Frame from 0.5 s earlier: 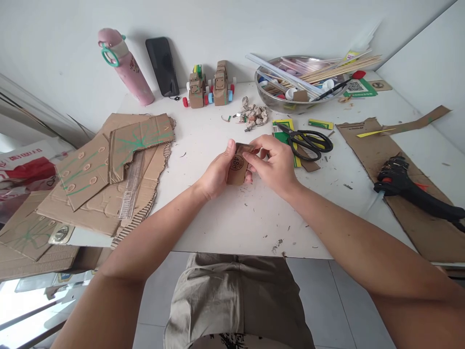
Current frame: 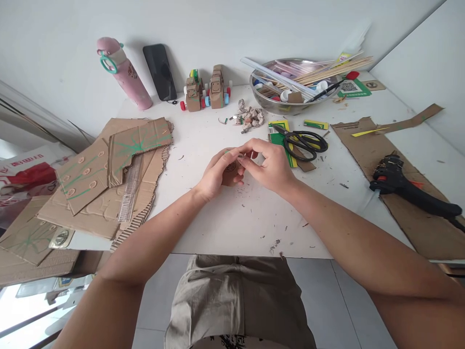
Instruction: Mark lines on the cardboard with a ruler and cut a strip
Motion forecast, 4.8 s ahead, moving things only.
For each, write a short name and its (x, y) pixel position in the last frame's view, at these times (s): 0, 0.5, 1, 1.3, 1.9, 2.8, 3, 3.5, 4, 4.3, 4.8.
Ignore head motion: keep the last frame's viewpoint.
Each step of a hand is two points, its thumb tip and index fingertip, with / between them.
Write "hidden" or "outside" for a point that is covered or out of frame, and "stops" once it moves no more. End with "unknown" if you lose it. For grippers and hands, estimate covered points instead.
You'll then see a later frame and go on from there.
small printed cardboard strip: (233, 170) (236, 161) (239, 160) (238, 162) (240, 161) (239, 161) (239, 162) (239, 147) (230, 152) (237, 153) (238, 157)
left hand: (246, 144)/(244, 159) (249, 163)/(247, 151) (262, 161)/(247, 166) (264, 160)/(248, 168) (260, 159)/(251, 165) (263, 159)/(257, 158) (266, 164)/(260, 158) (242, 155)/(228, 149) (229, 151)/(217, 140) (237, 156)/(227, 152) (238, 156)/(231, 156)
right hand: (237, 156)/(234, 160) (227, 158)/(232, 154) (228, 156)/(240, 155) (227, 157)/(242, 163) (229, 150)/(243, 162) (239, 151)/(243, 173) (239, 153)/(243, 176) (254, 129)/(249, 165) (224, 161)/(233, 168) (226, 157)/(240, 166) (236, 157)/(241, 154)

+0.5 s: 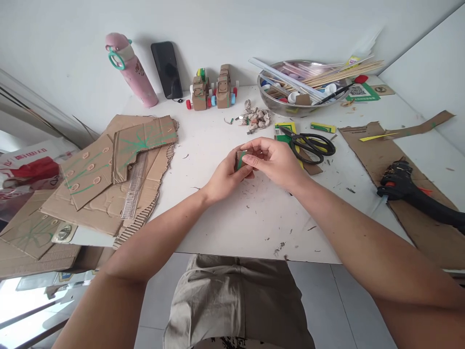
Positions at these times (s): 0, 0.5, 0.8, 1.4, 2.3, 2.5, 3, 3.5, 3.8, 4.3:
small printed cardboard strip: (242, 161) (245, 160) (245, 162) (246, 161) (246, 161) (246, 162) (246, 148) (237, 152) (243, 153) (244, 157)
left hand: (255, 163)/(253, 151) (270, 162)/(252, 166) (271, 161)/(253, 169) (267, 160)/(257, 166) (271, 160)/(263, 159) (275, 165)/(267, 159) (249, 155)/(234, 149) (235, 151)/(223, 140) (243, 156)/(233, 152) (244, 157)/(237, 156)
right hand: (233, 158)/(237, 154) (236, 156)/(246, 156) (235, 157)/(249, 163) (238, 150)/(250, 162) (249, 151)/(249, 174) (249, 153)/(249, 177) (265, 129)/(255, 166) (231, 160)/(238, 168) (233, 157)/(246, 167) (242, 157)/(247, 154)

